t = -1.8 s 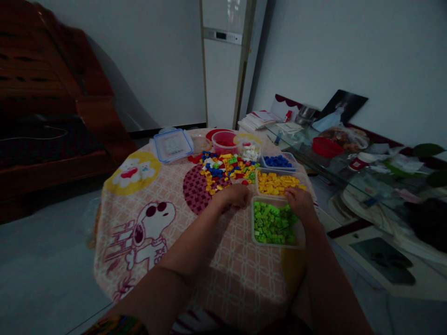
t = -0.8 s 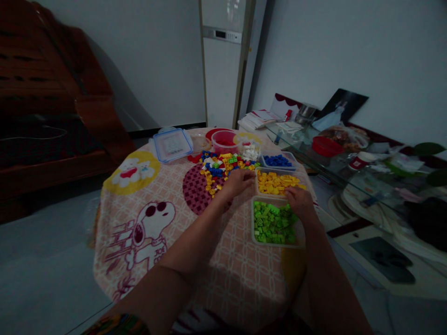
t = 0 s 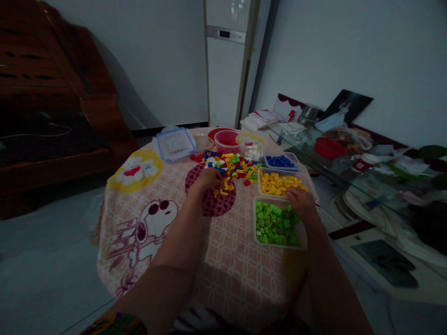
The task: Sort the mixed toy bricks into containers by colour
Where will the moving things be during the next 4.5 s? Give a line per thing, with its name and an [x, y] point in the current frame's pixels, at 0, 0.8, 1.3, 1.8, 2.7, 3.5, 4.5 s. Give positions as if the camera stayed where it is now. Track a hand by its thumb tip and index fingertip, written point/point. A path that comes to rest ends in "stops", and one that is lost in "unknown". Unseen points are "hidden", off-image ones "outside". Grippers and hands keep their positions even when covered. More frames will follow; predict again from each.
yellow brick: [219, 183] [236, 182] [243, 179] [257, 174] hidden hidden hidden
yellow brick: hidden hidden hidden hidden [230, 185] [266, 180] hidden
left hand: [220, 184]/[221, 184] [234, 190]/[236, 188] [241, 184]/[241, 184] [254, 181]/[258, 173] [226, 185]/[230, 184] [263, 187]/[268, 181] [232, 183]/[234, 182]

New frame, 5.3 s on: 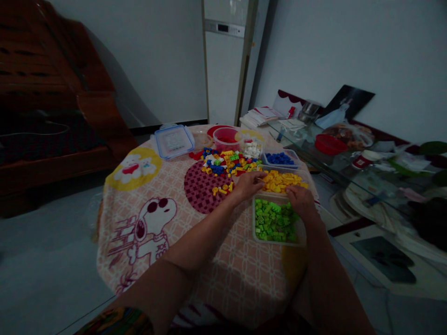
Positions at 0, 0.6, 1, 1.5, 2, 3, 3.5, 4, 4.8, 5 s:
yellow brick: hidden hidden [232, 184] [235, 180] [261, 178] hidden hidden hidden hidden hidden
yellow brick: hidden hidden hidden hidden hidden [232, 183] [243, 175] [257, 177] hidden hidden
left hand: [262, 185]/[267, 177] [230, 179]/[231, 177] [232, 191]/[234, 188] [232, 185]/[237, 178] [259, 182]/[262, 179] [228, 185]/[234, 185] [241, 179]/[244, 178] [253, 184]/[257, 179] [223, 189]/[224, 188] [226, 184]/[228, 183]

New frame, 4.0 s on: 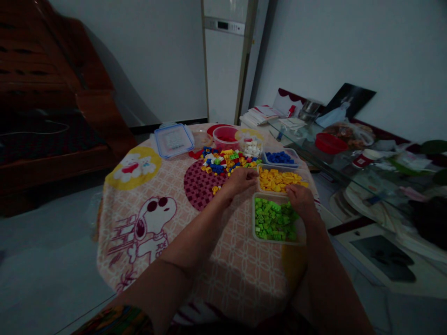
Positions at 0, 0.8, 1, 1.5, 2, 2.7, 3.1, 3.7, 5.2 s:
yellow brick: hidden [226, 183] [229, 177] [259, 177] hidden hidden hidden hidden hidden
yellow brick: hidden hidden hidden hidden [218, 191] [223, 186] [256, 178] hidden hidden
left hand: [253, 183]/[257, 178] [223, 188]/[224, 187] [226, 183]/[228, 182] [255, 184]/[261, 177] [240, 175]/[245, 171] [222, 187]/[222, 187] [251, 185]/[257, 182] [244, 174]/[251, 170] [262, 185]/[268, 181]

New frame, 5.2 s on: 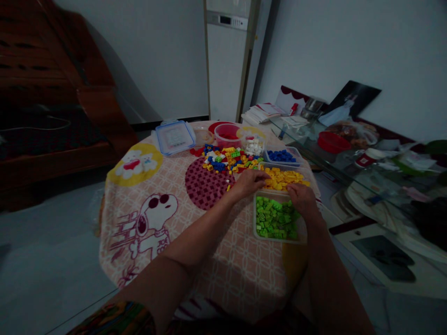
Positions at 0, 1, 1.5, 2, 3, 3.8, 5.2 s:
long yellow brick: [228, 188] [227, 187] [254, 173] [263, 175] hidden hidden hidden
left hand: [263, 184]/[269, 180] [227, 186]/[228, 187] [253, 177]/[257, 175] [256, 180]/[265, 178] [255, 182]/[263, 182] [221, 168]/[225, 169] [220, 179]/[222, 181]
right hand: [288, 188]/[284, 190] [288, 188]/[283, 191] [288, 188]/[284, 191] [284, 187]/[275, 181] [262, 190]/[265, 185] [286, 189]/[283, 186] [285, 188]/[282, 191]

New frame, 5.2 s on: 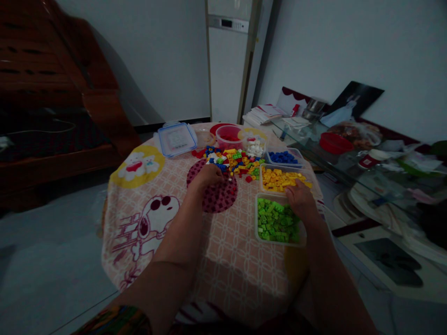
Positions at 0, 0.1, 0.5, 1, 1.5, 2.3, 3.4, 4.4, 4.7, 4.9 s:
yellow brick: hidden hidden [235, 172] [236, 171] [267, 177] hidden hidden hidden hidden hidden
yellow brick: hidden hidden hidden hidden [210, 169] [211, 167] [247, 168] hidden hidden hidden
left hand: [222, 181]/[223, 183] [225, 181]/[227, 183] [235, 176]/[238, 171] [235, 174]/[237, 172] [264, 183]/[268, 179] [211, 170]/[210, 166] [245, 173]/[249, 173] [214, 170]/[213, 171] [215, 178]/[215, 177] [216, 177]/[214, 178]

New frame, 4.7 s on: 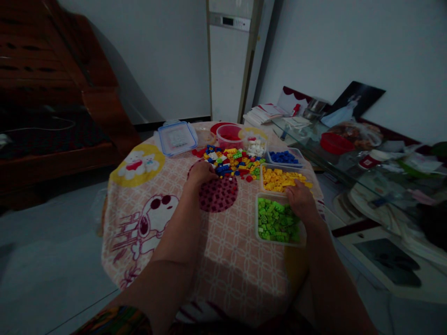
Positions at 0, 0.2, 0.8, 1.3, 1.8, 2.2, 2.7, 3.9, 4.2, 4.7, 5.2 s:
yellow brick: [214, 175] [214, 174] [223, 165] [262, 174] hidden hidden hidden hidden hidden hidden hidden
yellow brick: hidden hidden hidden hidden hidden hidden hidden [219, 170] [223, 169] [266, 177] hidden
left hand: [216, 177]/[215, 177] [216, 177]/[214, 177] [222, 169]/[223, 171] [260, 180]/[264, 175] [239, 172]/[242, 168] [231, 175]/[234, 173] [242, 173]/[243, 170] [222, 177]/[220, 176] [223, 176]/[224, 176] [261, 181]/[265, 178] [262, 162]/[264, 161]

